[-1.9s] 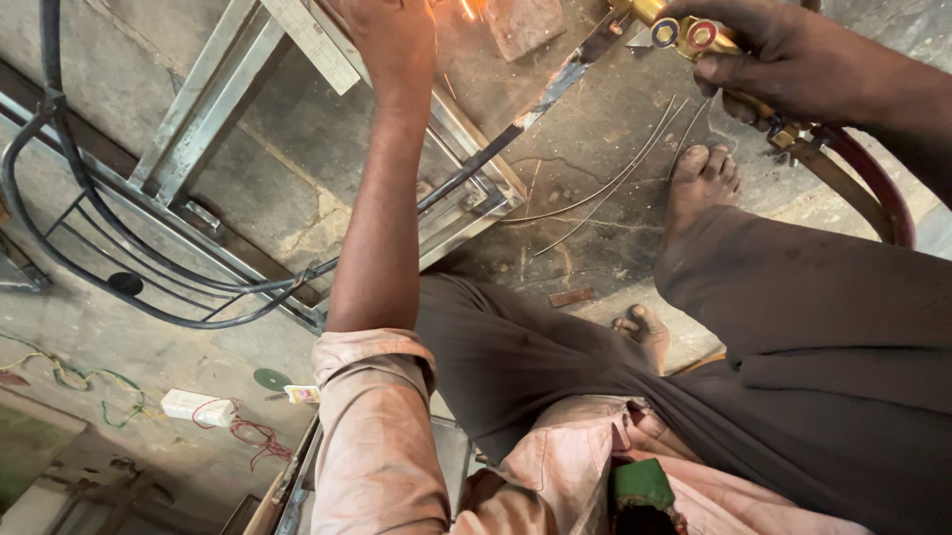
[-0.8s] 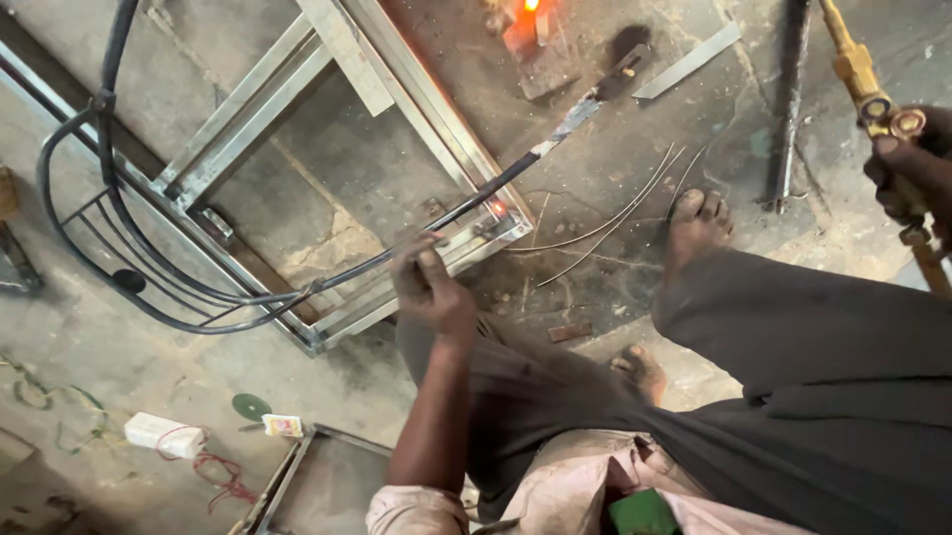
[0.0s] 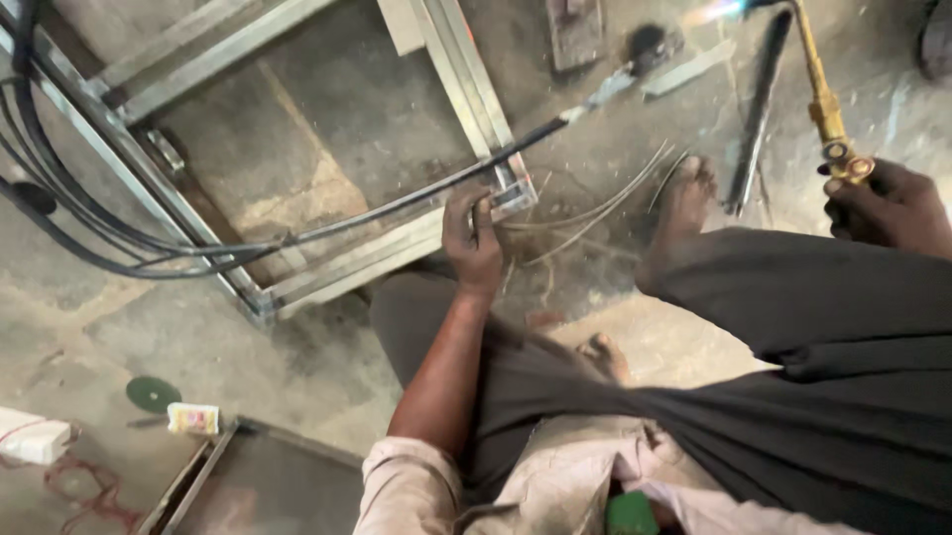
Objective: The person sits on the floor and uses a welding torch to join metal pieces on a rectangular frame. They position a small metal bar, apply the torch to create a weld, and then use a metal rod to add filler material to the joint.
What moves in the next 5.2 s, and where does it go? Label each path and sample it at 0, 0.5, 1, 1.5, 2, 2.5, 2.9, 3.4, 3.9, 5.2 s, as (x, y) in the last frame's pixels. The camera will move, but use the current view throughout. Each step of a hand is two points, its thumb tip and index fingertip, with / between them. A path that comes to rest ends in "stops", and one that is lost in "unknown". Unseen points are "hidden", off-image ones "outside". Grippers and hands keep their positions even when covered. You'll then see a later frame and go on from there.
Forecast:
brass gas welding torch: (827, 116) (843, 135) (646, 172) (590, 188) (577, 183) (565, 180) (565, 186) (558, 189) (558, 187) (557, 179)
thin metal filler rod: (497, 195) (494, 194) (541, 176) (591, 157) (572, 150) (556, 146) stops
left hand: (488, 205)/(488, 197) (480, 204)/(479, 195) (645, 204)/(645, 182) (591, 196)/(609, 190) (577, 191)/(586, 184) (569, 185)/(581, 185) (563, 187)/(573, 187) (560, 194)/(567, 188) (559, 193)/(567, 190) (560, 186)/(562, 177)
right hand: (832, 196)/(831, 185) (851, 220)/(858, 201) (719, 228)/(696, 193) (763, 65)/(741, 49) outside outside outside outside outside outside

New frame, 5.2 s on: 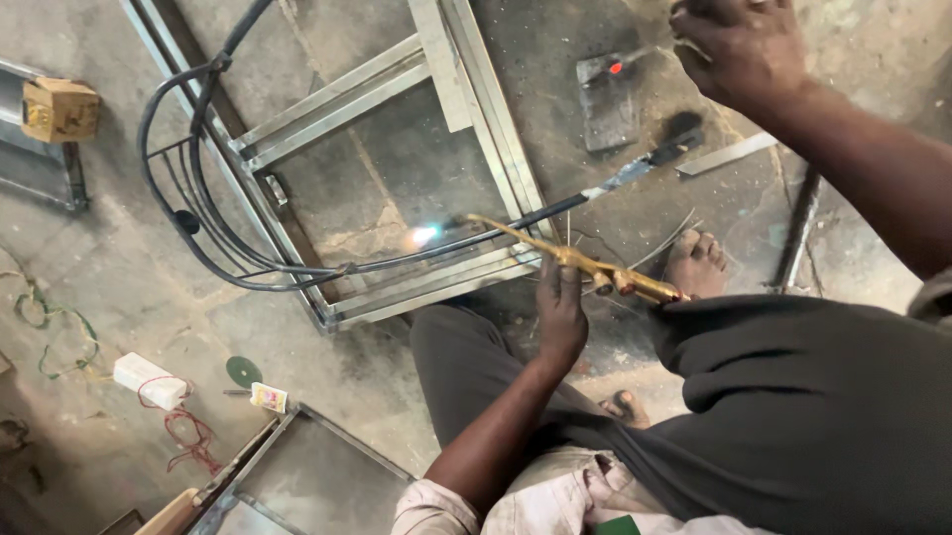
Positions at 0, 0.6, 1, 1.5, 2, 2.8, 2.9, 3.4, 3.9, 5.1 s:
brass gas welding torch: (571, 257) (735, 191) (725, 195) (733, 174) (732, 174) (730, 174) stops
thin metal filler rod: (568, 229) (574, 172) (579, 127) (591, 114) (586, 114) (583, 115) (581, 115) (578, 116) stops
small flat metal bar: (625, 62) (668, 80) (668, 80) (668, 80) (668, 80) (668, 80) hidden hidden hidden hidden
left hand: (570, 267)/(578, 253) (594, 259)/(590, 234) (555, 137)/(555, 123) (577, 128)/(575, 118) (570, 122)/(569, 117) (565, 126)/(563, 123) stops
right hand: (685, 55)/(689, 48) (761, 279)/(772, 222) (756, 263)/(749, 237) (768, 239)/(758, 211) (769, 241)/(759, 213) (768, 239)/(760, 213) (769, 243)/(763, 213) (767, 239)/(759, 208) (764, 237)/(755, 207) (760, 239)/(751, 207)

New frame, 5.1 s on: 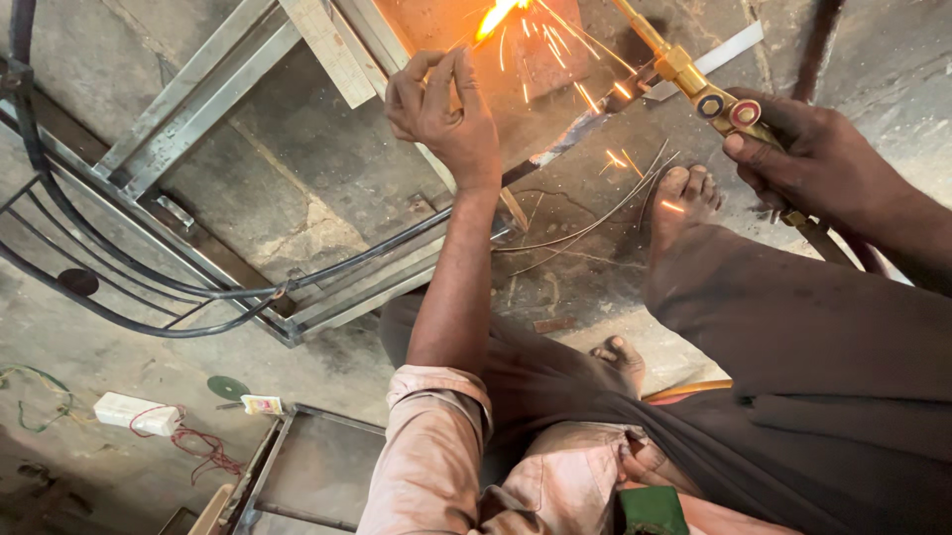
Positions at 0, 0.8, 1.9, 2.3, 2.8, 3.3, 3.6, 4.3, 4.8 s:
brass gas welding torch: (675, 65) (673, 70) (673, 72) (670, 73) (666, 72) (664, 73) stops
right hand: (728, 147)/(714, 105) (725, 153)/(714, 104) (721, 156)/(713, 106) (719, 157)/(709, 106) (718, 160)/(711, 110) (718, 163)/(712, 107) stops

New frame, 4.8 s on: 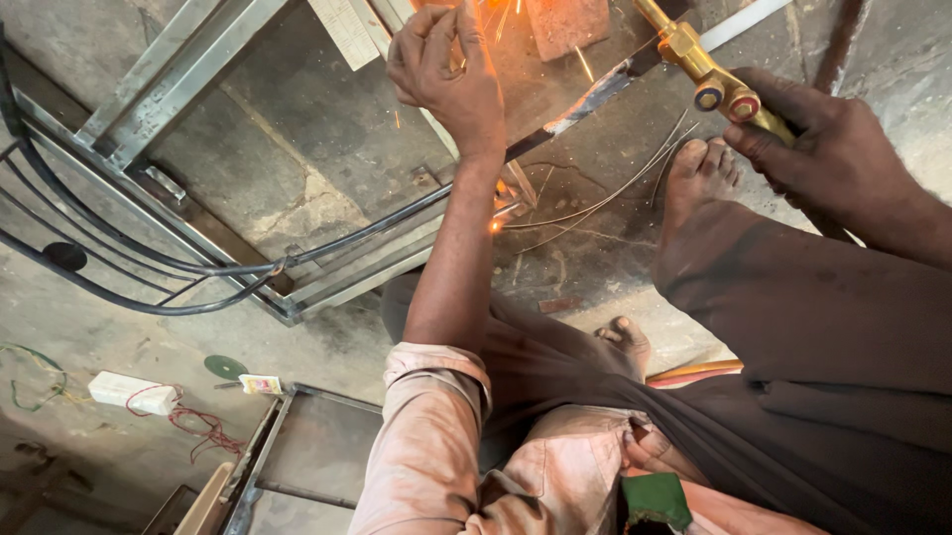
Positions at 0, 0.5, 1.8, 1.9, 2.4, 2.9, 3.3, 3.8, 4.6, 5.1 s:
brass gas welding torch: (680, 43) (680, 38) (675, 39) (672, 41) (672, 41) (676, 41) (676, 37) (668, 30) (713, 23) (722, 42)
thin metal filler rod: hidden hidden hidden hidden hidden hidden hidden (464, 23) (540, 124) (467, 117)
left hand: (472, 16)/(467, 14) (473, 14)/(468, 10) (466, 13)/(458, 4) (466, 12)/(458, 3) (466, 13)/(458, 4) (456, 14)/(451, 5) (458, 26)/(446, 14) (464, 41)/(454, 27) (516, 148)/(512, 134) (440, 140)/(441, 125)
right hand: (736, 139)/(735, 76) (736, 134)/(738, 67) (729, 137)/(736, 69) (728, 138)/(734, 68) (725, 140)/(735, 64) (729, 137)/(737, 64) (728, 140)/(735, 58) (721, 133)/(730, 51) (759, 133)/(779, 101) (827, 109)/(759, 133)

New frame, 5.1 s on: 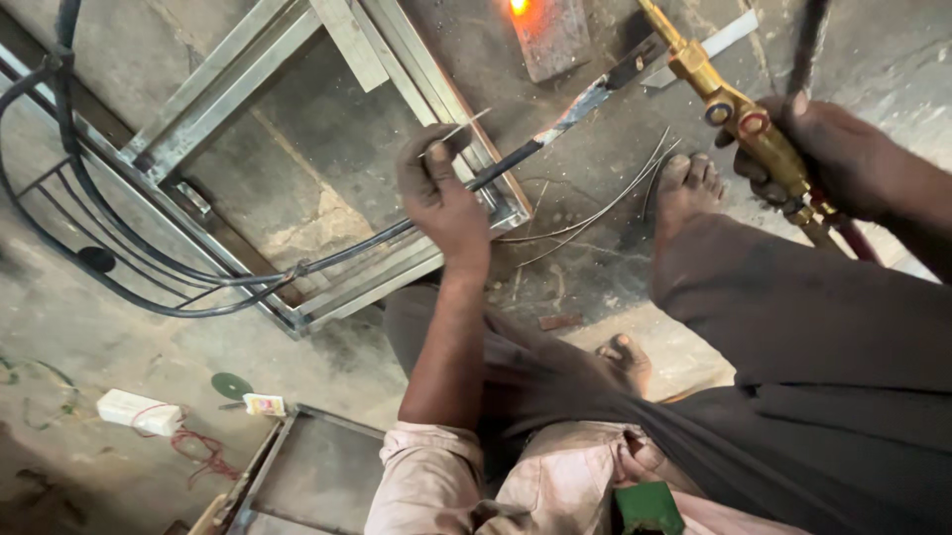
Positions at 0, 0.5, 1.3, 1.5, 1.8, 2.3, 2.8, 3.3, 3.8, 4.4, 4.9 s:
brass gas welding torch: (690, 62) (658, 123) (690, 72) (710, 27) (720, 42) (718, 26) (723, 20) (723, 16) stops
thin metal filler rod: (466, 123) (460, 105) (464, 54) (500, 11) hidden hidden hidden hidden hidden hidden hidden
left hand: (442, 143)/(443, 131) (427, 140)/(423, 126) (440, 81)/(432, 66) (483, 34)/(469, 27) (533, 2)/outside (524, 3)/outside (523, 8)/outside (520, 7)/outside (519, 7)/outside (520, 7)/(503, 0) (516, 9)/(501, 6)
right hand: (784, 113)/(731, 143) (713, 192)/(707, 136) (770, 100)/(732, 140) (791, 78)/(735, 91) (759, 122)/(766, 82) (763, 97)/(777, 78) (771, 87)/(787, 64) (771, 84)/(786, 59) (763, 82)/(780, 56) stops

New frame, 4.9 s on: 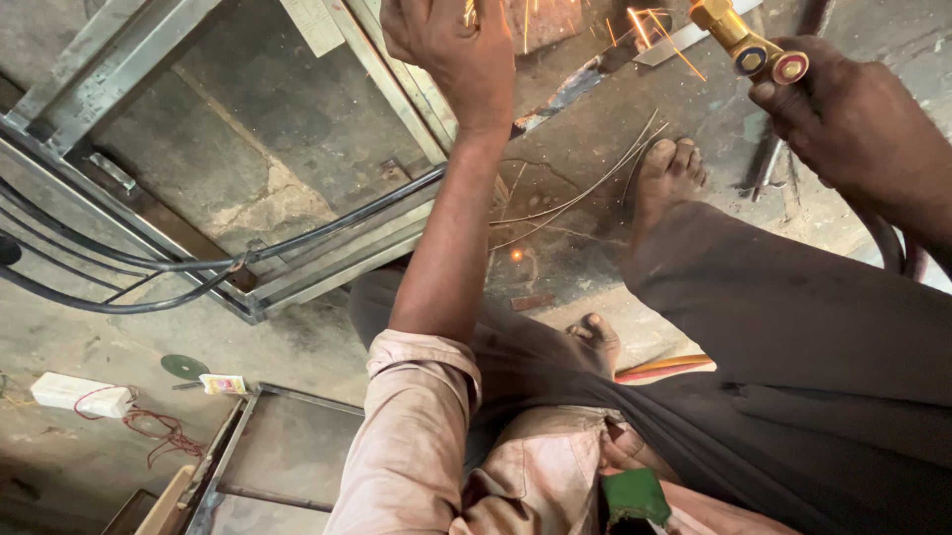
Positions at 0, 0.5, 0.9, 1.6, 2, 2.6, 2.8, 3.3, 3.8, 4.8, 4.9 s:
brass gas welding torch: (714, 13) (713, 17) (712, 19) (711, 18) (711, 18) (707, 23) (707, 23) (708, 24) (709, 26) (746, 37) (745, 40)
left hand: outside outside outside outside outside outside outside/(480, 4) outside/(480, 2) outside outside (507, 13)/outside

